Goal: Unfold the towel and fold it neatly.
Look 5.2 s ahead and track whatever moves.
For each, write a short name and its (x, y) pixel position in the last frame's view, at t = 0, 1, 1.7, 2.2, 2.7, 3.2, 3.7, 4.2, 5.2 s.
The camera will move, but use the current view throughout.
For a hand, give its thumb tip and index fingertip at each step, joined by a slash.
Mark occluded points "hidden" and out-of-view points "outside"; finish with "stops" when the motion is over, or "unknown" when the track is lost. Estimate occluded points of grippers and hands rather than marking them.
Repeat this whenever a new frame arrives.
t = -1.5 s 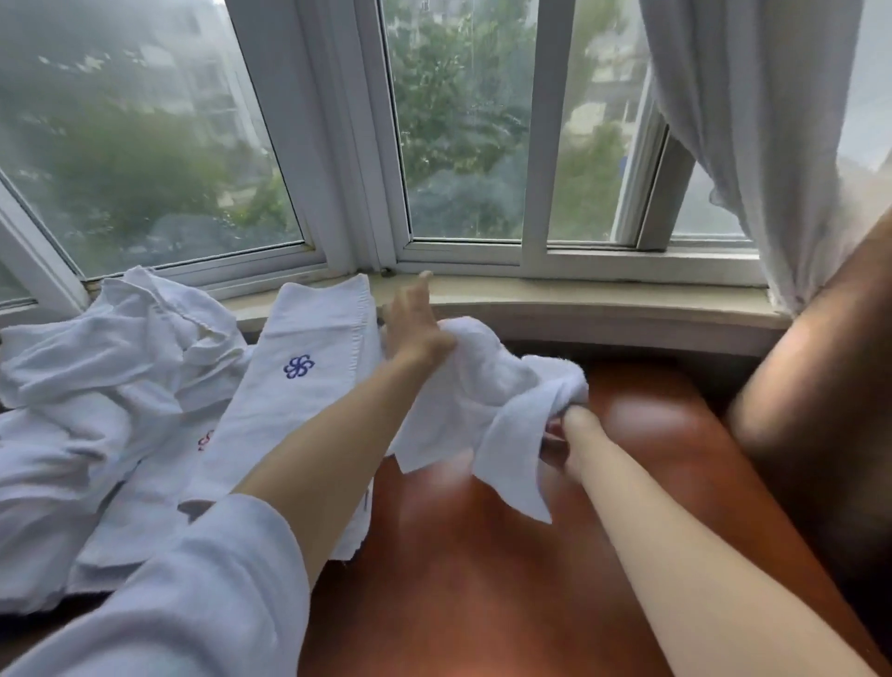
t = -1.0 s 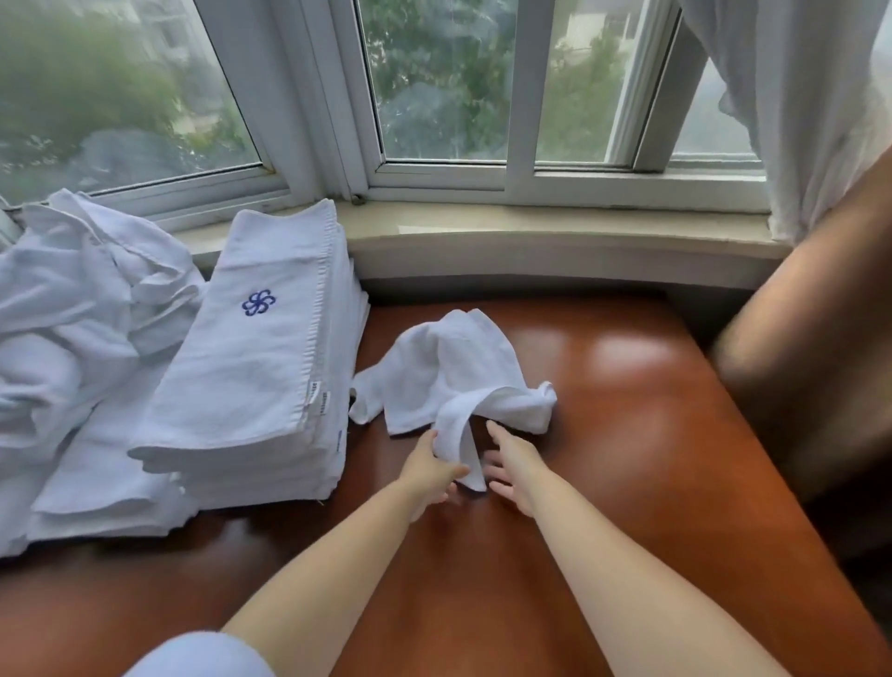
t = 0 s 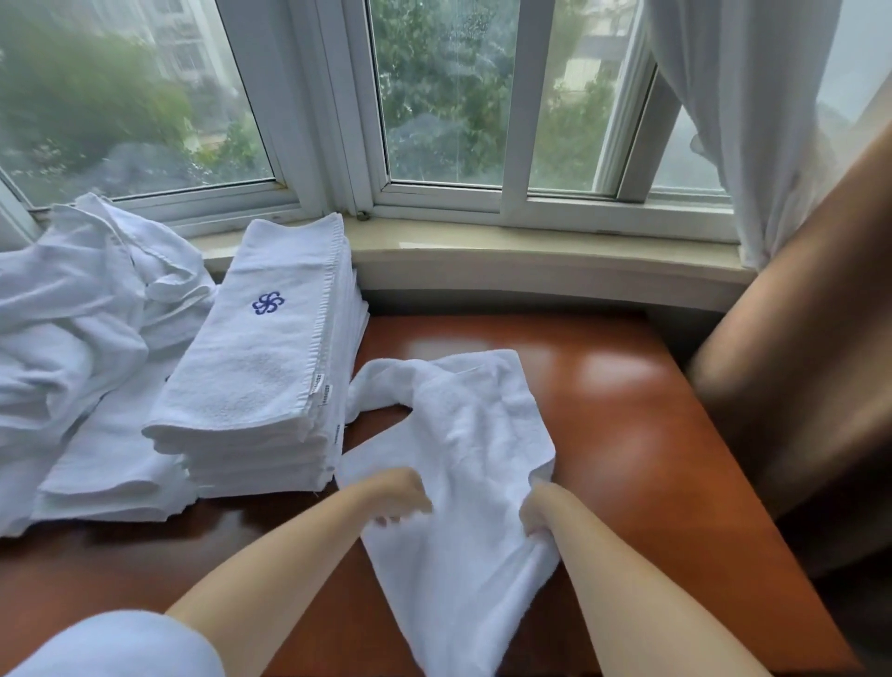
white towel with red flower logo: (460, 489) (455, 508) (469, 429) (476, 439) (475, 435) (479, 419) (473, 431) (472, 442) (472, 504)
left hand: (427, 512)/(419, 508) (428, 407)/(428, 380) (432, 331)/(434, 321) (437, 374)/(451, 349) (446, 357)/(457, 357) (454, 341)/(457, 305) (432, 372)/(443, 362) (435, 352)/(441, 348) (414, 495)/(377, 483)
right hand: (524, 503)/(553, 475) (510, 422)/(516, 391) (512, 343)/(508, 332) (495, 369)/(513, 349) (498, 341)/(493, 342) (480, 339)/(485, 334) (498, 368)/(489, 365) (511, 361)/(504, 356) (542, 468)/(594, 467)

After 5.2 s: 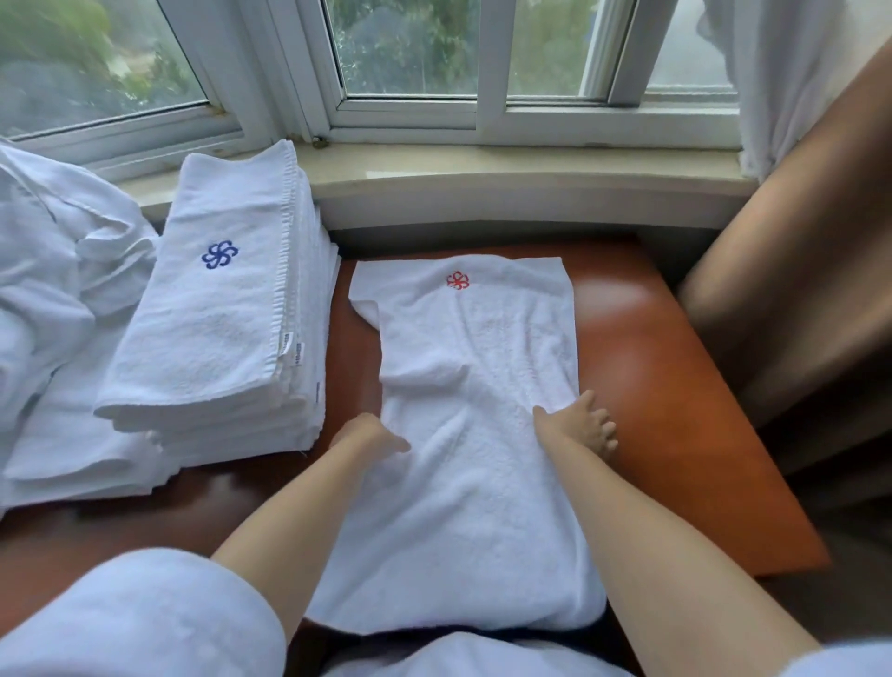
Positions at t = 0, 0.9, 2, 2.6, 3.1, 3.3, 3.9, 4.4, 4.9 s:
white towel with red flower logo: (467, 447) (466, 311) (461, 300) (463, 307) (473, 417) (472, 424) (471, 394) (476, 373) (475, 367)
left hand: (407, 444)/(368, 434) (371, 321)/(377, 311) (376, 256)/(377, 275) (360, 285)/(354, 295) (382, 416)/(368, 412) (374, 347)/(378, 346) (427, 299)/(448, 279) (412, 257)/(403, 253) (382, 239)/(386, 245)
right hand: (536, 406)/(587, 400) (548, 329)/(547, 330) (535, 272)/(535, 290) (563, 290)/(582, 297) (558, 376)/(578, 356) (549, 343)/(545, 320) (461, 330)/(480, 294) (537, 258)/(553, 234) (535, 246)/(548, 249)

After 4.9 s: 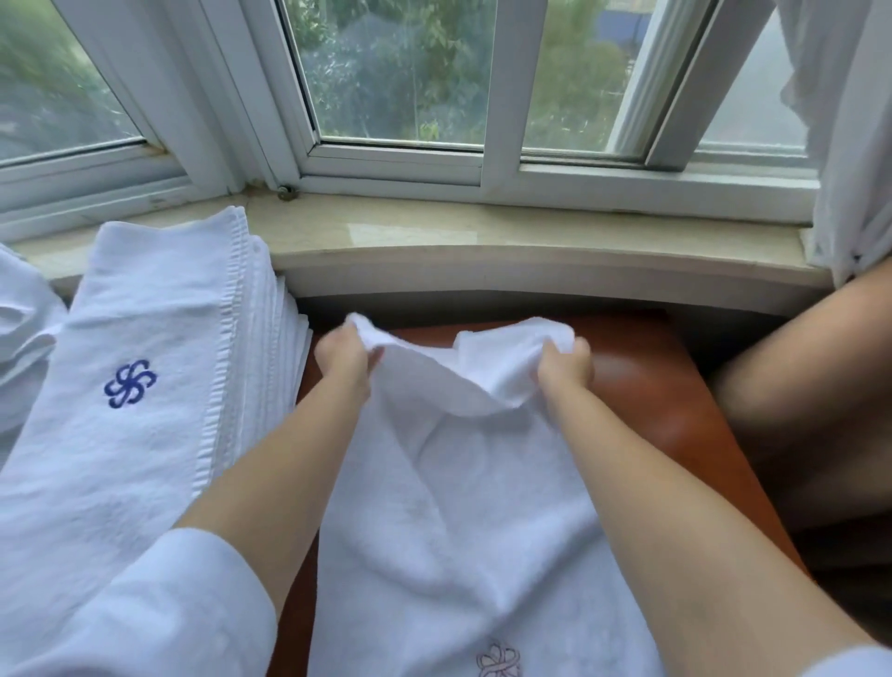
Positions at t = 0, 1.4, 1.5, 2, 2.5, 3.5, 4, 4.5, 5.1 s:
white towel with red flower logo: (474, 503) (462, 467) (461, 471) (473, 545) (493, 584) (493, 584) (491, 600) (497, 605) (475, 529)
left hand: (359, 329)/(364, 334) (363, 330)/(315, 328) (366, 347)/(327, 340) (311, 467)/(301, 444) (302, 669)/(280, 647) outside outside outside (315, 525)/(308, 501)
right hand: (552, 343)/(566, 342) (549, 320)/(559, 328) (558, 326)/(558, 340) (678, 442)/(666, 455) (729, 618)/(713, 626) (685, 655)/(663, 641) (711, 669)/(686, 663) (739, 663)/(723, 664) (657, 454)/(652, 437)

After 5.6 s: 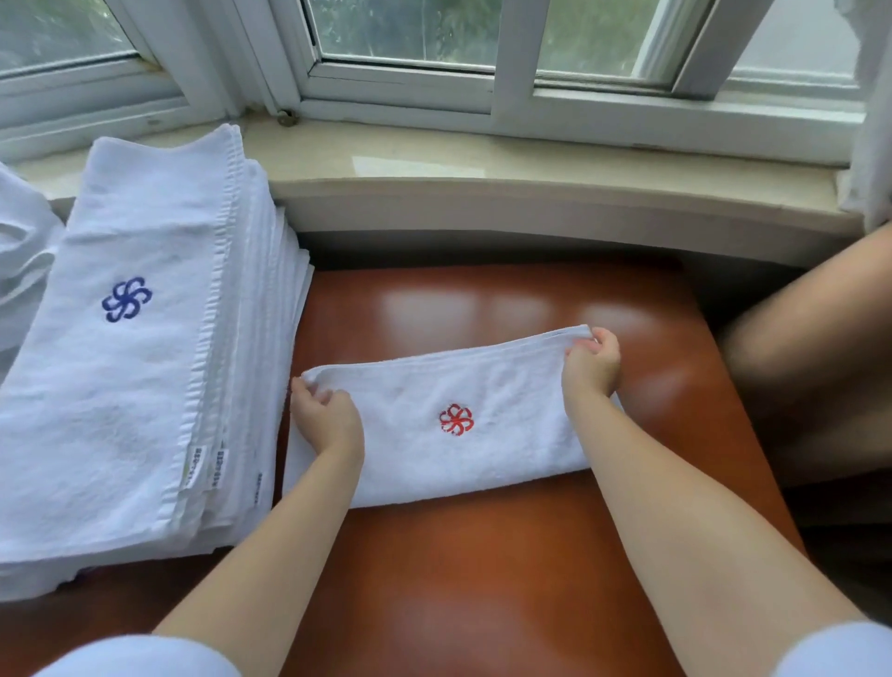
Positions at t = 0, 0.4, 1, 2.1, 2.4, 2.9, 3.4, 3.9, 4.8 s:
white towel with red flower logo: (454, 419) (456, 420) (468, 450) outside outside outside outside outside outside
crumpled white towel: outside outside outside outside outside outside outside outside (91, 237)
left hand: (334, 399)/(296, 376) (354, 436)/(331, 410) (371, 405)/(365, 393) outside outside outside outside outside (86, 321)/(96, 240)
right hand: (586, 353)/(587, 330) (569, 388)/(605, 381) (593, 395)/(601, 390) outside outside outside outside outside (13, 363)/(11, 361)

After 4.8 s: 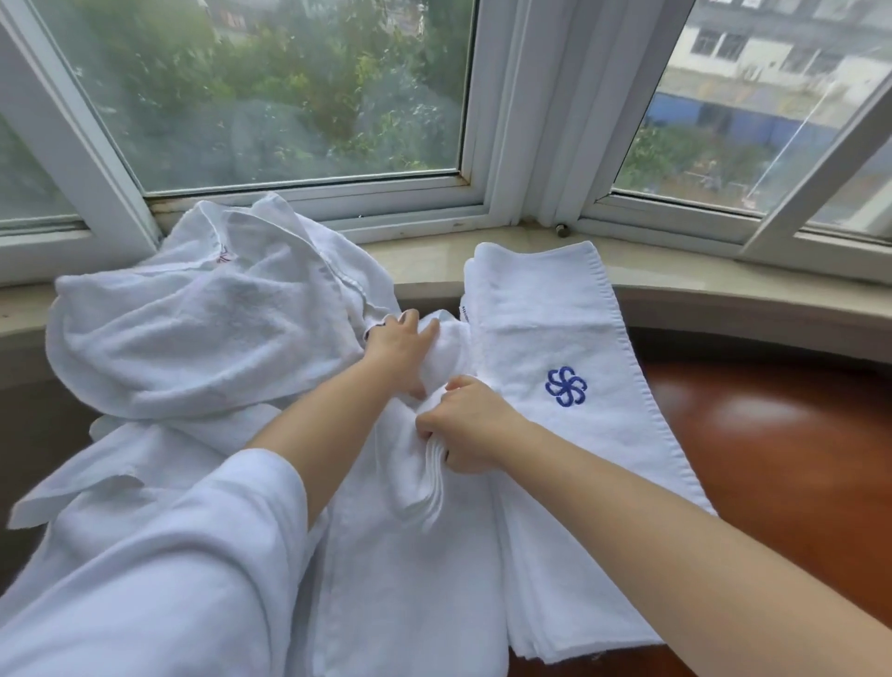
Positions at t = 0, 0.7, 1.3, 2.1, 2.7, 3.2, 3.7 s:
white towel with red flower logo: (418, 523) (409, 502) (407, 456) (407, 556) stops
white towel with blue flower logo: (153, 468) (153, 468) (153, 468) (153, 468) (153, 468) (208, 471) (229, 471)
crumpled white towel: (390, 314) (358, 279) (341, 260) (396, 336) stops
left hand: (419, 393)/(430, 320) (378, 302)/(371, 261) (361, 290)/(353, 248) (402, 352)/(418, 320) (354, 557)/(357, 535) (297, 575)/(303, 552) (197, 507)/(218, 497)
right hand: (444, 436)/(422, 432) (427, 358)/(428, 354) (434, 328)/(422, 308) (373, 453)/(412, 400) (377, 670)/(392, 546) outside/(384, 661) (318, 522)/(338, 429)

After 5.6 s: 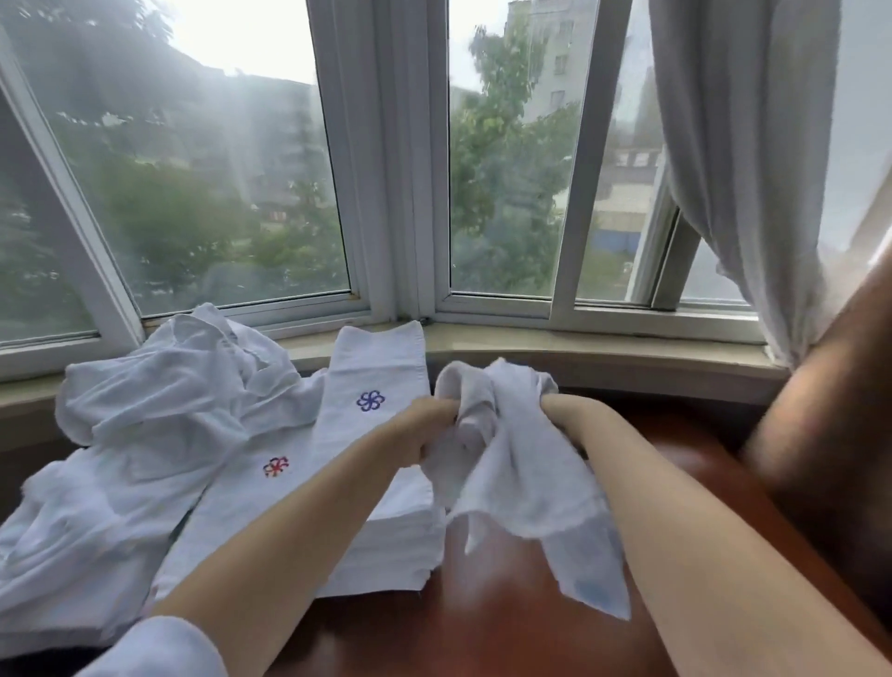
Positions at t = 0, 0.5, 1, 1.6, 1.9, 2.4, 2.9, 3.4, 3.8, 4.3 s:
white towel with blue flower logo: (519, 461) (567, 434) (603, 498) (622, 526) (631, 627) (624, 621) (590, 545) (610, 507) (581, 472) (595, 508)
left hand: (469, 414)/(466, 424) (530, 412)/(510, 394) (548, 522)/(563, 523) (562, 516)/(565, 516) outside (534, 539)/(543, 534) (507, 443)/(498, 431) (508, 420)/(509, 418) (490, 338)/(494, 334) (508, 420)/(502, 390)
right hand: (517, 404)/(530, 419) (595, 416)/(574, 443) (641, 498)/(611, 503) (671, 504)/(663, 501) (695, 614)/(692, 589) (619, 518)/(607, 513) (566, 484)/(554, 454) (632, 417)/(629, 413) (642, 407)/(637, 403) (617, 434)/(643, 418)

